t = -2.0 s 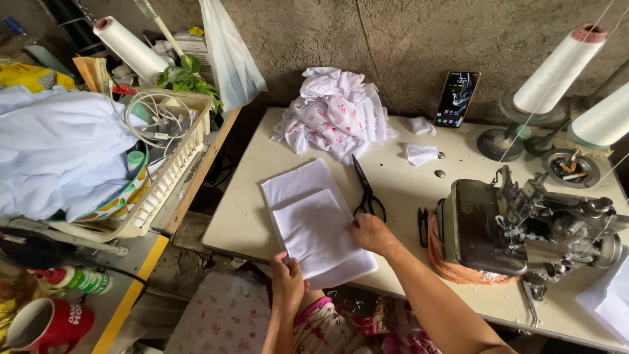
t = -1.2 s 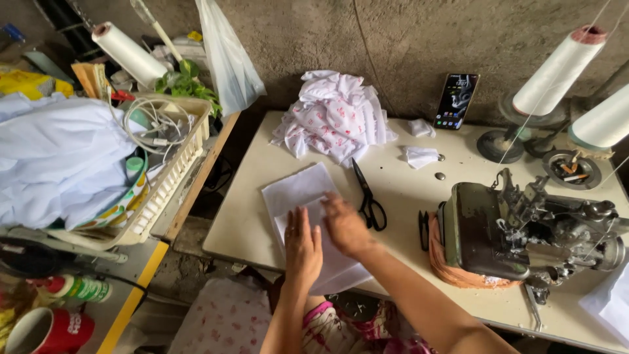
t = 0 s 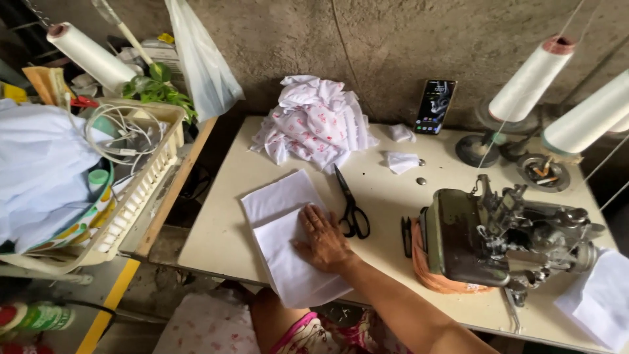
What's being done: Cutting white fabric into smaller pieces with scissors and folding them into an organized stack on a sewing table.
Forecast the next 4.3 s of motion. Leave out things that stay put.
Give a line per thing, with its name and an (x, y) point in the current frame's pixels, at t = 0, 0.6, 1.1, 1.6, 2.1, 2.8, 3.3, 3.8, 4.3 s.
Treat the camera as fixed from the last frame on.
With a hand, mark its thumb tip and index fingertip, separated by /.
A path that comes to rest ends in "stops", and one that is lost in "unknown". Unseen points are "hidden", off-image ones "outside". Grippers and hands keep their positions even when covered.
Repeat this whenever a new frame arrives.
large black scissors: (350, 204) (350, 204) (354, 217) (396, 314) (384, 333) (381, 329) (381, 323) (381, 326) (370, 321)
left hand: (244, 219)/(239, 201) (282, 177)/(284, 160) (328, 255)/(322, 239) (335, 275)/(332, 276) (332, 269)/(331, 269) (332, 271)/(332, 270) (336, 279)/(334, 272) (332, 273)/(333, 273) (332, 272)/(333, 271)
right hand: (293, 247)/(300, 213) (294, 251)/(302, 217) (359, 240)/(362, 223) (408, 319)/(408, 335) (410, 335)/outside (404, 326)/outside (407, 316)/outside (410, 318)/outside (397, 312)/outside

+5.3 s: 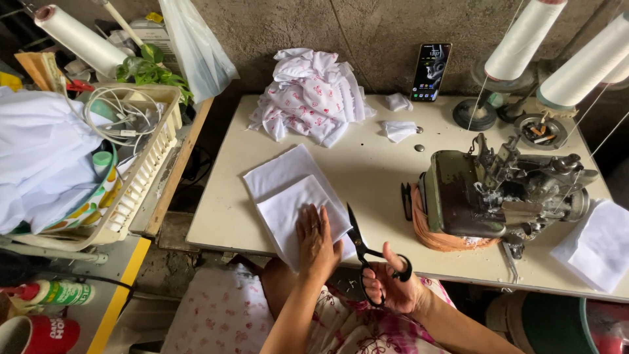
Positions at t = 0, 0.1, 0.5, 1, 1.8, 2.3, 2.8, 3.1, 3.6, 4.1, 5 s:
large black scissors: (362, 250) (361, 252) (354, 242) (357, 244) (347, 233) (353, 237) (360, 246) stops
small folded white fabric piece: (299, 216) (299, 216) (298, 217) (299, 215) (297, 216) (301, 216) (310, 227) stops
left hand: (342, 240)/(320, 205) (340, 240)/(323, 208) (339, 239)/(322, 210) (335, 240)/(318, 210) (331, 235)/(316, 212) (336, 242)/(316, 214) (347, 250)/(327, 224) (348, 258)/(329, 226) stops
right hand: (387, 244)/(374, 277) (379, 252)/(377, 278) (383, 236)/(364, 274) (372, 242)/(372, 267) (372, 224)/(357, 262) (381, 231)/(359, 267) (388, 241)/(364, 277) (394, 248)/(376, 288) (389, 242)/(363, 276) (381, 246)/(375, 274) (388, 237)/(375, 280)

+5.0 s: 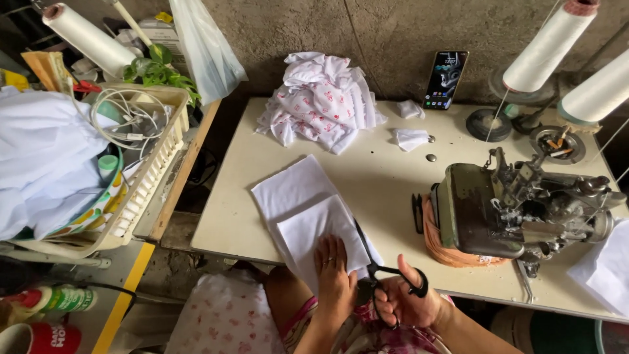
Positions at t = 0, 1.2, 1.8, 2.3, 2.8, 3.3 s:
large black scissors: (372, 266) (373, 260) (370, 254) (367, 245) (367, 246) (372, 224)
right hand: (401, 255)/(386, 299) (387, 256)/(387, 283) (392, 245)/(376, 286) (389, 239)/(367, 275) (391, 239)/(370, 278) (373, 224)/(380, 245)

